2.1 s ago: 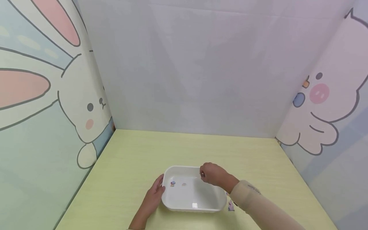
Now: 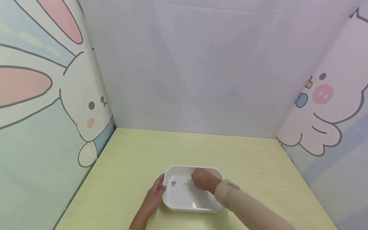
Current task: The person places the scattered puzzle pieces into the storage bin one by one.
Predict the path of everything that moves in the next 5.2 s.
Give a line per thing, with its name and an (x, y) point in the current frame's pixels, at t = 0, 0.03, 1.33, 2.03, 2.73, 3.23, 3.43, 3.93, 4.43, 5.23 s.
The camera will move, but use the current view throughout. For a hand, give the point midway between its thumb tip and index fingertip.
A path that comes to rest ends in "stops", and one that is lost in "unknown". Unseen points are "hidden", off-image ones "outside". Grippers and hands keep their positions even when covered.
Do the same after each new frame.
right hand: (197, 185) (197, 185) (201, 178) (216, 173) (229, 183) (231, 193) (230, 196) (229, 199) (228, 200) (231, 193)

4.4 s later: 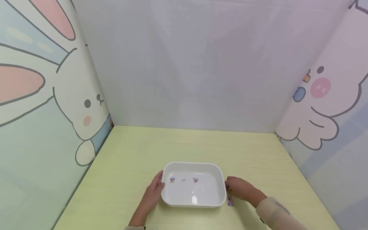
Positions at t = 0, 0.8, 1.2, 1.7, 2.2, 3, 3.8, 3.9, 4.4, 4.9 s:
small multicolored puzzle piece: (228, 188) (229, 182) (229, 176) (227, 171) (218, 170) (207, 174) (205, 177) stops
right hand: (226, 195) (229, 188) (230, 182) (228, 177) (219, 175) (208, 179) (207, 182) stops

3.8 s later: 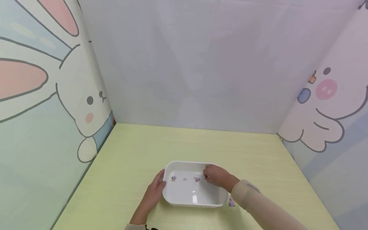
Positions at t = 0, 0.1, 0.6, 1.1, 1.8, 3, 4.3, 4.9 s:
right hand: (208, 182) (208, 182) (208, 182) (207, 182) (207, 182) (211, 174) (236, 181) (244, 189)

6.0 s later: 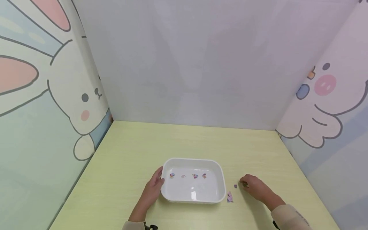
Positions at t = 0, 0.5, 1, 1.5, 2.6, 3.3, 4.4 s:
green puzzle piece: (245, 185) (245, 185) (244, 183) (242, 179) (228, 166) (211, 163) (182, 174)
right hand: (244, 189) (243, 189) (243, 187) (241, 183) (226, 169) (208, 167) (180, 179)

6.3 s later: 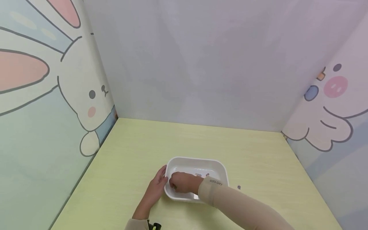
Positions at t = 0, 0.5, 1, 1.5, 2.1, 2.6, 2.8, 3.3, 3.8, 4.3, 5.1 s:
right hand: (174, 192) (172, 190) (175, 184) (180, 176) (190, 166) (207, 162) (216, 163) (230, 171) (237, 182) (240, 189) (240, 190)

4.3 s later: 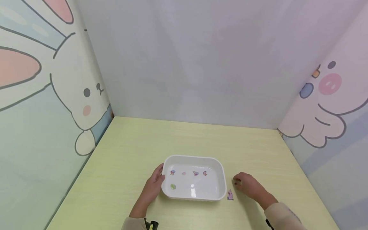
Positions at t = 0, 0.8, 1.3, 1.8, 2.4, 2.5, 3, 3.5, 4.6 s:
tiny round purple puzzle piece: (236, 183) (236, 183) (234, 179) (234, 171) (231, 164) (229, 163) (220, 160) (205, 162) (186, 175)
right hand: (236, 186) (236, 187) (236, 184) (235, 176) (231, 168) (230, 167) (220, 163) (204, 165) (185, 179)

